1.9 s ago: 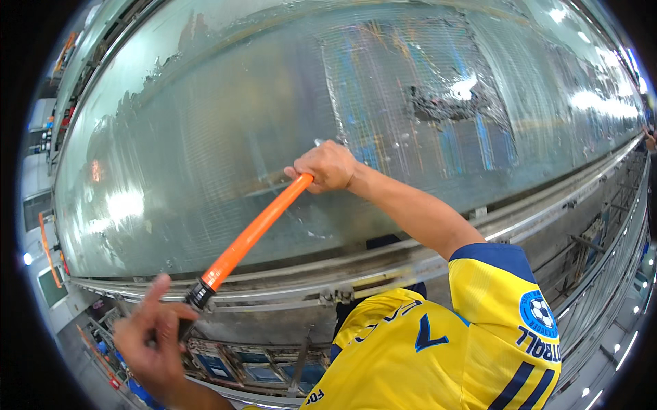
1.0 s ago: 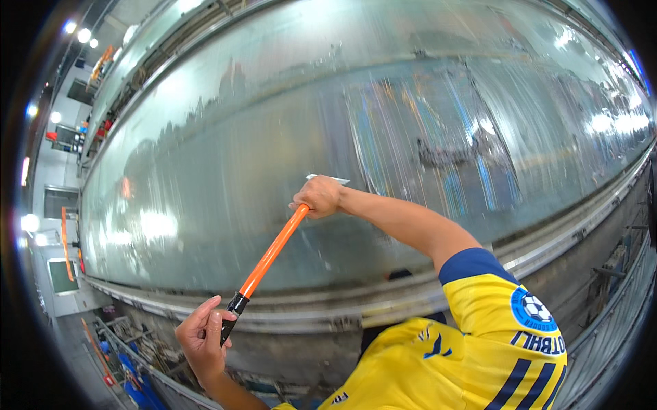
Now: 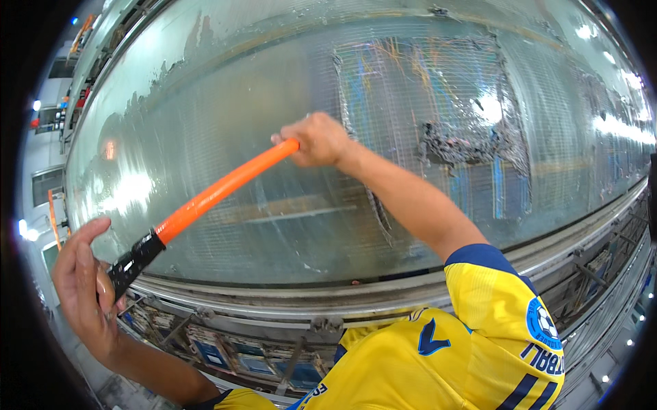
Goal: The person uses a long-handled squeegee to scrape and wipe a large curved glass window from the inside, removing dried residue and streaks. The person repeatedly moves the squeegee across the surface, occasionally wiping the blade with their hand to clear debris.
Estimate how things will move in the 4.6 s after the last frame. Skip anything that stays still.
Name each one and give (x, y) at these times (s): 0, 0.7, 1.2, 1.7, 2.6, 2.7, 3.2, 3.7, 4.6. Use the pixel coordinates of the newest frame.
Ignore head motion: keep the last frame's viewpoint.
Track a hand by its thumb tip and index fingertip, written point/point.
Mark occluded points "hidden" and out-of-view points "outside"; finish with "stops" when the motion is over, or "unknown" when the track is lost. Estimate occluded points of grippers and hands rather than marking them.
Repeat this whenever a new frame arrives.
orange long-handled scraper: (214, 196) (251, 271) (337, 363) (293, 289) (285, 313) (310, 342) (328, 332) (256, 106) (348, 359)
left hand: (80, 242)/(101, 223) (237, 360)/(238, 361) outside (248, 402)/(246, 386) (263, 399)/(262, 389) outside outside (119, 148)/(148, 116) outside
right hand: (278, 142)/(294, 144) (261, 194)/(282, 186) (346, 305)/(372, 293) (309, 198)/(339, 199) (284, 242)/(306, 235) (311, 269)/(334, 264) (327, 236)/(355, 237) (296, 63)/(310, 69) (349, 284)/(372, 281)

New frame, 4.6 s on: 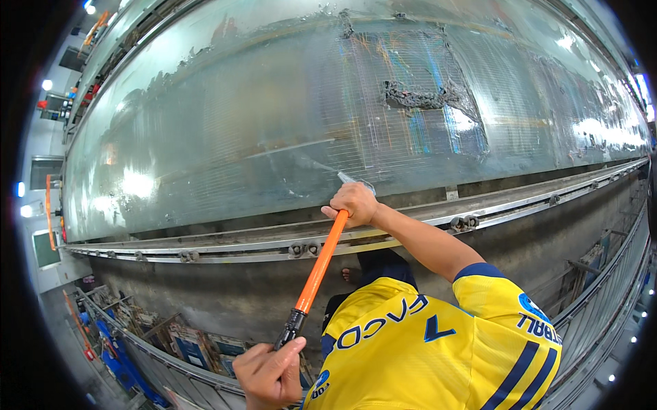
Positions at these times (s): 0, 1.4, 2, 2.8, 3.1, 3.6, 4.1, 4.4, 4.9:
orange long-handled scraper: (319, 268) (281, 203) (324, 234) (287, 56) (253, 153) (300, 270) (277, 168) (263, 77) (287, 59)
left hand: (291, 353)/(298, 340) (237, 274)/(241, 262) (304, 318)/(313, 293) (266, 72)/(264, 56) (222, 235)/(217, 207) (265, 339)/(261, 327) (196, 174)/(198, 159) (190, 39)/(197, 32) (250, 60)/(249, 50)
right hand: (324, 212)/(345, 212) (291, 157)/(314, 157) (320, 180)/(342, 183) (292, 37)/(303, 36) (267, 100)/(283, 103) (318, 219)/(340, 216) (309, 147)/(330, 155) (299, 81)/(314, 89) (304, 50)/(305, 50)

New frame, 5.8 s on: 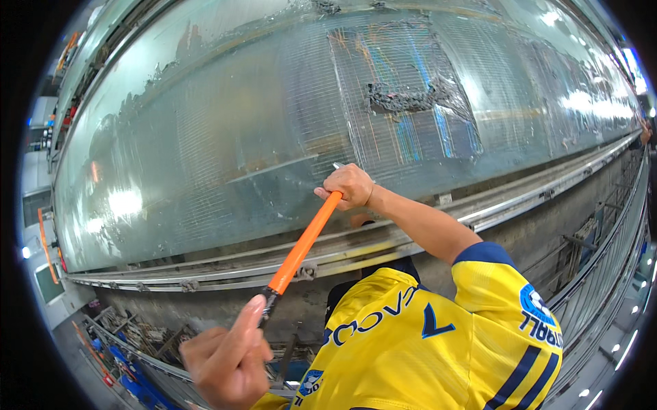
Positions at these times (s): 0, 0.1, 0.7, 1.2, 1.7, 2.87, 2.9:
orange long-handled scraper: (303, 246) (282, 218) (260, 55) (276, 231) (312, 243) (280, 235) (282, 248)
left hand: (249, 327)/(251, 296) (202, 288)/(209, 254) (208, 63)/(215, 57) (231, 308)/(231, 295) (259, 325)/(264, 301) (227, 305)/(222, 285) (235, 321)/(229, 302)
right hand: (318, 190)/(339, 191) (307, 174)/(328, 175) (276, 34)/(289, 38) (295, 181)/(308, 178) (326, 184)/(347, 187) (302, 185)/(310, 173) (310, 202)/(319, 190)

